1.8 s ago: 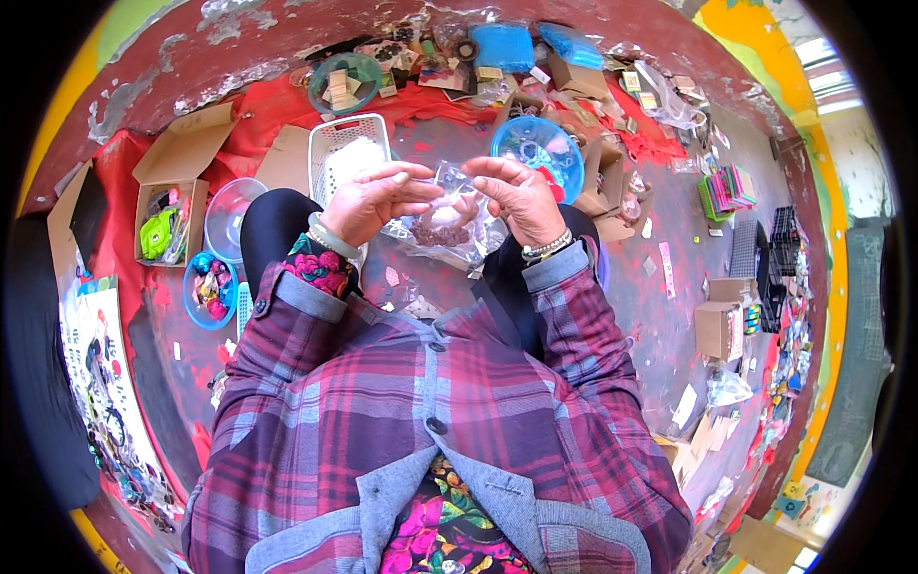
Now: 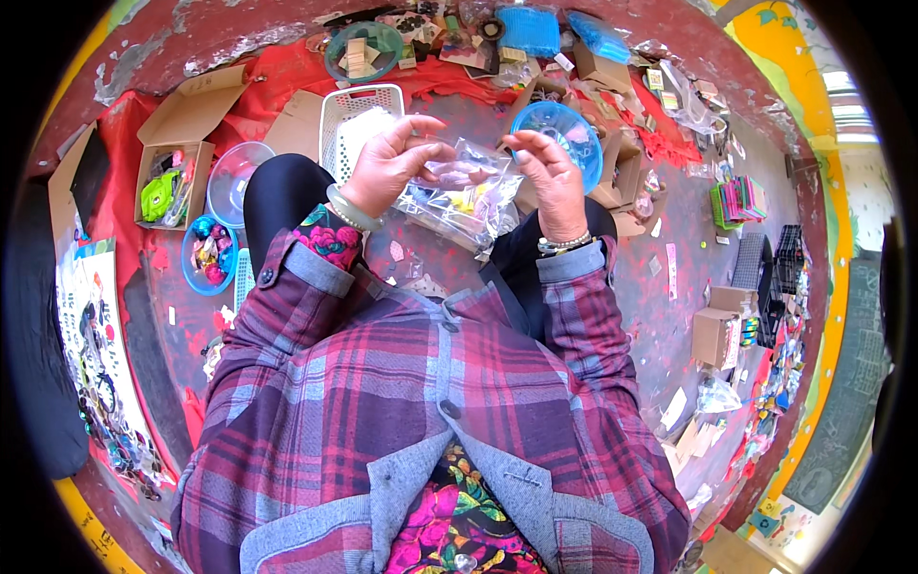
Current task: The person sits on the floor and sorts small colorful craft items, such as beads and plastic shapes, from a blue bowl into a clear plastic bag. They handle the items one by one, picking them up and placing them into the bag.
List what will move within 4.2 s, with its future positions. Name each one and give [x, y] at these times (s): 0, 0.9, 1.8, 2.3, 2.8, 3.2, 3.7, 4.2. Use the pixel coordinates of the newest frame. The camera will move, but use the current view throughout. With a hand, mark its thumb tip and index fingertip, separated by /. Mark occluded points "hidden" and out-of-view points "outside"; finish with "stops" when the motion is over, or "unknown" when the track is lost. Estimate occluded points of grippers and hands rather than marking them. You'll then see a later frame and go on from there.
clear bag of lilac and peach hair ties: [459, 171] [457, 211] [451, 196] [446, 166] [513, 159] [478, 177] [485, 177] [487, 183]
left hand: [435, 145]/[443, 127] [453, 196]/[454, 187] [433, 166]/[440, 167] [396, 117]/[406, 119] [379, 106]/[403, 107] [378, 111]/[402, 113] [374, 116]/[398, 115] [283, 75]/[297, 78]
right hand: [522, 151]/[516, 142] [469, 197]/[473, 191] [511, 179]/[513, 178] [480, 186]/[471, 169] [527, 181]/[526, 172] [493, 192]/[496, 191] [501, 195]/[515, 189] [551, 133]/[543, 129]

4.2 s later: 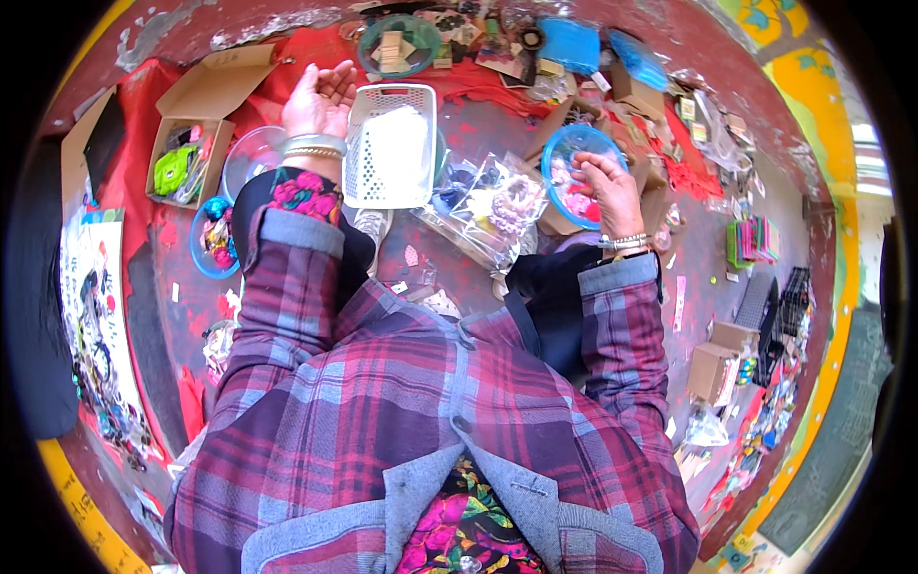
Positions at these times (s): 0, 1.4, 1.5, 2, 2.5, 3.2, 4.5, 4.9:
clear zip bag: hidden hidden hidden hidden [391, 142] [385, 38] [531, 149] [520, 148]
left hand: [310, 67]/[326, 73] [412, 174]/[412, 178] [408, 170]/[407, 172] [409, 176]/[398, 175] [398, 141]/[378, 142] [393, 85]/[392, 78] [450, 205]/[478, 184] [441, 184]/[468, 173]
right hand: [585, 163]/[577, 157] [542, 167]/[531, 166] [543, 166]/[531, 167] [539, 165]/[528, 165] [533, 162]/[524, 161] [520, 149]/[508, 147] [630, 136]/[583, 127] [603, 155]/[592, 147]

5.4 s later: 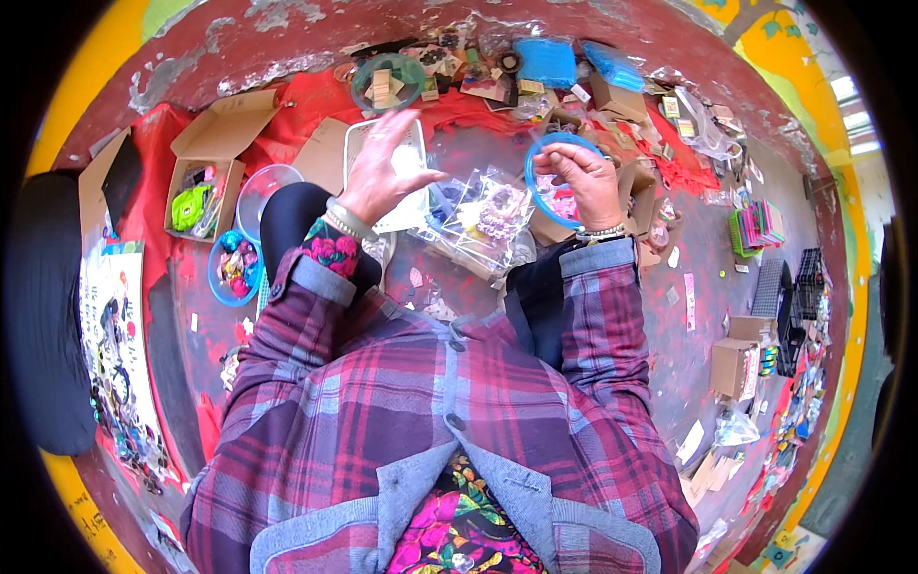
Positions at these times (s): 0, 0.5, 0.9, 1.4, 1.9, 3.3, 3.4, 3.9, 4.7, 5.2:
clear zip bag: [480, 161] [484, 180] [529, 119] [435, 122] [440, 133] [439, 233] [446, 209] [461, 225] [485, 189] [473, 228]
left hand: [436, 169]/[416, 113] [447, 205]/[456, 201] [425, 179]/[420, 189] [418, 128]/[430, 111] [351, 109]/[363, 101] [394, 202]/[409, 190] [400, 178]/[411, 170] [445, 209]/[443, 207] [434, 185]/[428, 159] [462, 205]/[456, 196]
right hand: [557, 155]/[547, 149] [525, 162]/[516, 155] [597, 149]/[588, 143] [502, 162]/[496, 156] [484, 174]/[474, 172] [497, 175]/[477, 187] [519, 152]/[509, 143] [482, 195]/[478, 190] [510, 172]/[492, 182] [481, 208]/[477, 202]

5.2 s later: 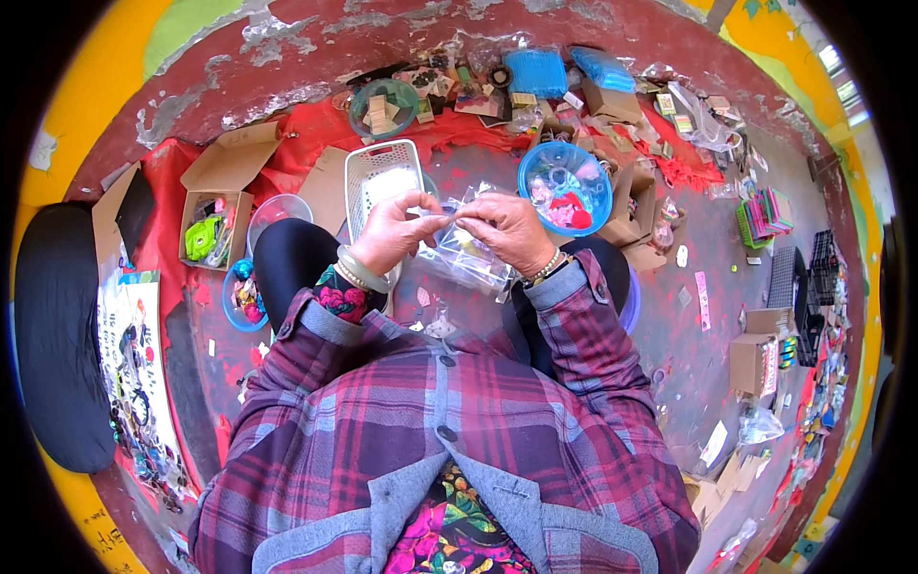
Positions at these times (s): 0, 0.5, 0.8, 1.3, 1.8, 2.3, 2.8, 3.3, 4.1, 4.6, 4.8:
clear zip bag: [459, 244] [456, 253] [459, 267] [418, 105] [444, 175] [443, 189] stops
left hand: [446, 223]/[441, 215] [436, 234]/[440, 229] [432, 228]/[438, 223] [420, 151]/[434, 126] [440, 153]/[428, 109] [454, 176]/[451, 143] [445, 158]/[434, 151] [426, 159]/[433, 154] stops
right hand: [465, 224]/[461, 218] [459, 217]/[453, 218] [459, 218]/[453, 215] [463, 115]/[441, 127] [474, 156]/[464, 153] [475, 176]/[470, 174] [460, 156]/[463, 158] [448, 166]/[448, 164] [447, 166]/[449, 164] [452, 163]/[454, 159] [457, 163]/[459, 158]

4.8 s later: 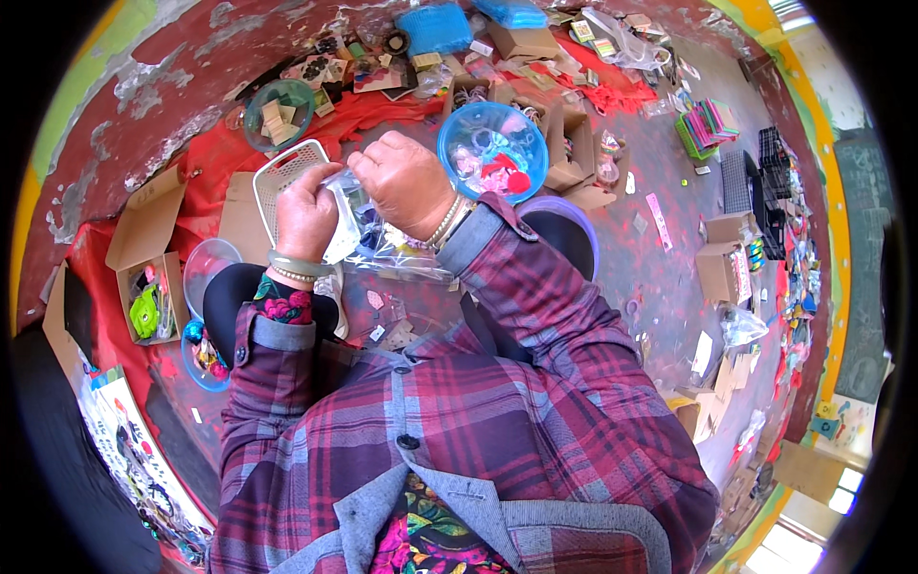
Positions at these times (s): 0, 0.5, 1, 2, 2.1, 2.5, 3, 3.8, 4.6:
clear zip bag: [353, 212] [362, 178] [354, 178] [356, 175] [355, 176] [354, 174] [355, 177] [388, 223] [364, 240]
red pom-pom hair tie: [509, 172] [509, 172] [501, 164] [483, 125] [477, 127] [473, 143] [473, 143] hidden hidden
pink flower hair ties on a card: [495, 181] [495, 181] [495, 181] [495, 181] [495, 181] [495, 181] [496, 158] [425, 124] [392, 183]
left hand: [328, 182]/[337, 167] [330, 172]/[335, 162] [324, 173]/[329, 161] [325, 172]/[330, 160] [326, 172]/[330, 160] [322, 172]/[327, 159] [321, 173]/[325, 159] [365, 210]/[388, 193] [347, 204]/[359, 174]
right hand: [365, 177]/[365, 171] [510, 176]/[509, 154] [519, 168]/[517, 156] [508, 117]/[506, 115] [508, 118]/[508, 116] [513, 180]/[513, 169] [518, 134]/[516, 132] [464, 76]/[448, 74] [427, 104]/[412, 115]

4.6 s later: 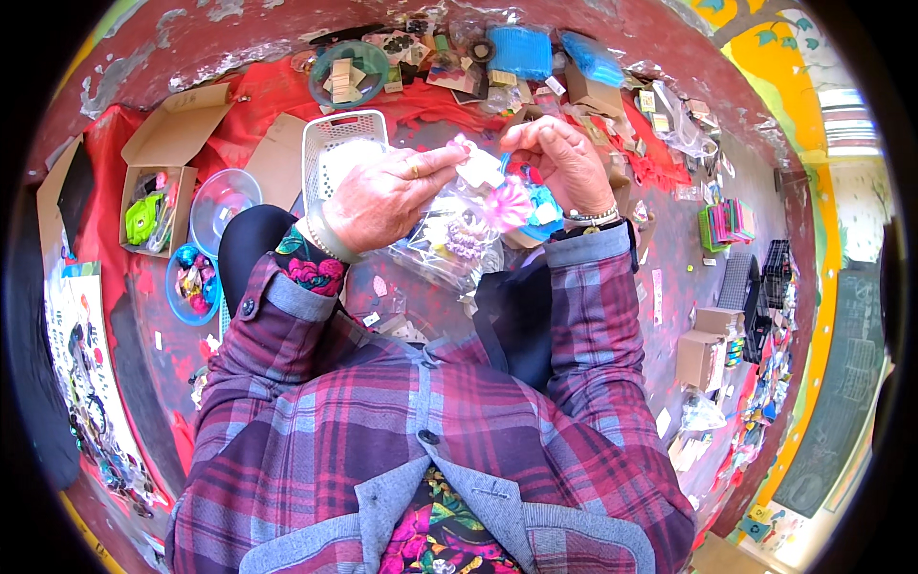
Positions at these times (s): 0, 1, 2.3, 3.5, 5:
clear zip bag: [438, 230] [445, 213] [446, 218] [450, 198] [438, 167]
pink flower hair ties on a card: [495, 189] [520, 153] [467, 167] [466, 178] [446, 177]
left hand: [432, 189]/[457, 167] [418, 173]/[424, 165] [444, 173]/[454, 181] [421, 146]/[452, 156] [401, 125]/[441, 121]
right hand: [544, 132]/[522, 135] [558, 120]/[536, 112] [472, 162]/[478, 124] [490, 174]/[485, 134] [455, 194]/[461, 161]

